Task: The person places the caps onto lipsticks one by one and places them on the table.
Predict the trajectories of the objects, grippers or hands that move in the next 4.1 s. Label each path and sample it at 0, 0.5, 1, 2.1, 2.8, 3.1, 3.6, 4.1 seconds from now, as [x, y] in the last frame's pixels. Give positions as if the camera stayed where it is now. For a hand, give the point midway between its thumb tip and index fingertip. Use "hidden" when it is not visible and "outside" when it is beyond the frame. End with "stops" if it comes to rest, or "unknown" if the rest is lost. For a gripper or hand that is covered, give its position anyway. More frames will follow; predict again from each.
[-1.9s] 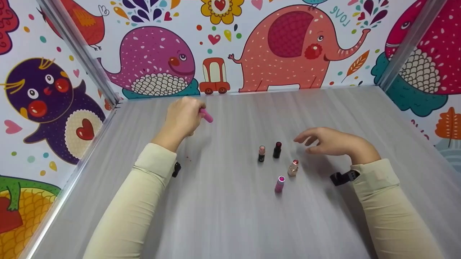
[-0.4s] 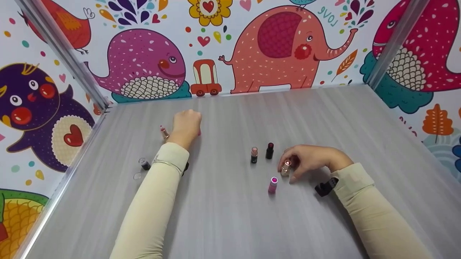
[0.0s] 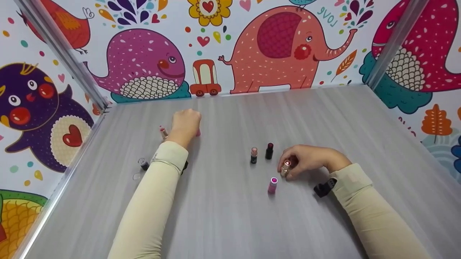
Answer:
left hand: [197, 131] [196, 131] [183, 125] [150, 148] [142, 173] [141, 177] [141, 181] [141, 182]

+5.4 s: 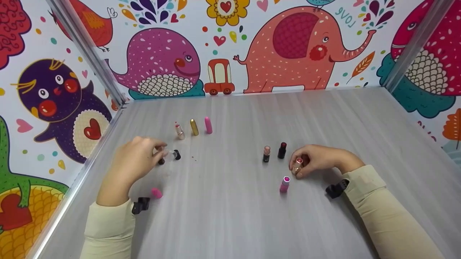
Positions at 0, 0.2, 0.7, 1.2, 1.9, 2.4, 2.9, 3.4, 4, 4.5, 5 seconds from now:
rose-gold lipstick with red tip: [297, 165] [297, 166] [297, 165] [297, 165] [297, 165] [297, 165] [297, 165] [296, 165] [296, 164] [296, 161] [298, 156]
clear lipstick cap: [168, 153] [170, 148] [177, 146] [185, 151] [198, 155] [200, 156] stops
left hand: [166, 154] [169, 150] [177, 148] [183, 151] [195, 158] [197, 160] [197, 160] [198, 160] [198, 160] [198, 159] [198, 156]
right hand: [295, 178] [295, 178] [295, 178] [295, 178] [294, 178] [294, 177] [294, 178] [294, 177] [294, 177] [296, 173] [298, 168]

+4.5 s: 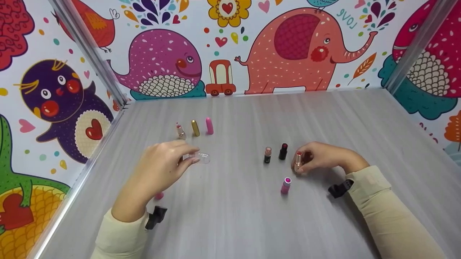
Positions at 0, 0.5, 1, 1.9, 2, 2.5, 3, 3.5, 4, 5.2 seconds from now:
rose-gold lipstick with red tip: [297, 162] [299, 157] [299, 152] [291, 149] [290, 149] [283, 154] [279, 157] [272, 166] [267, 170] [257, 173]
clear lipstick cap: [201, 157] [203, 156] [204, 155] [204, 155] [205, 155] [206, 156] [209, 157] [215, 158] [220, 158] [238, 170]
left hand: [199, 160] [199, 157] [200, 157] [201, 158] [201, 158] [202, 158] [206, 160] [211, 161] [215, 162] [233, 172]
right hand: [297, 174] [299, 169] [296, 164] [291, 161] [290, 161] [284, 165] [281, 169] [275, 176] [269, 180] [262, 183]

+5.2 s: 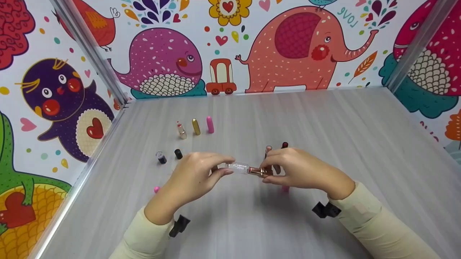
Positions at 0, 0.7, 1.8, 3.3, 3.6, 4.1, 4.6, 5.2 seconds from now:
rose-gold lipstick with red tip: [258, 171] [255, 173] [253, 173] [251, 168] [248, 164] [237, 153] [235, 136] [236, 123]
clear lipstick cap: [238, 168] [245, 172] [244, 173] [241, 166] [238, 161] [229, 150] [227, 133] [231, 119]
left hand: [234, 170] [241, 175] [243, 176] [242, 170] [238, 165] [227, 155] [226, 136] [232, 118]
right hand: [262, 182] [259, 184] [256, 182] [251, 177] [255, 171] [284, 138] [287, 144] [283, 154]

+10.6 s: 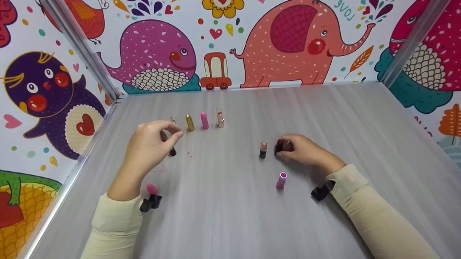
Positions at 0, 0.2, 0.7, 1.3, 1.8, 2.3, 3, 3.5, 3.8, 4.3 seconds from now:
left hand: [181, 135] [172, 136] [153, 136] [149, 147] [155, 154] [155, 157] [154, 157] stops

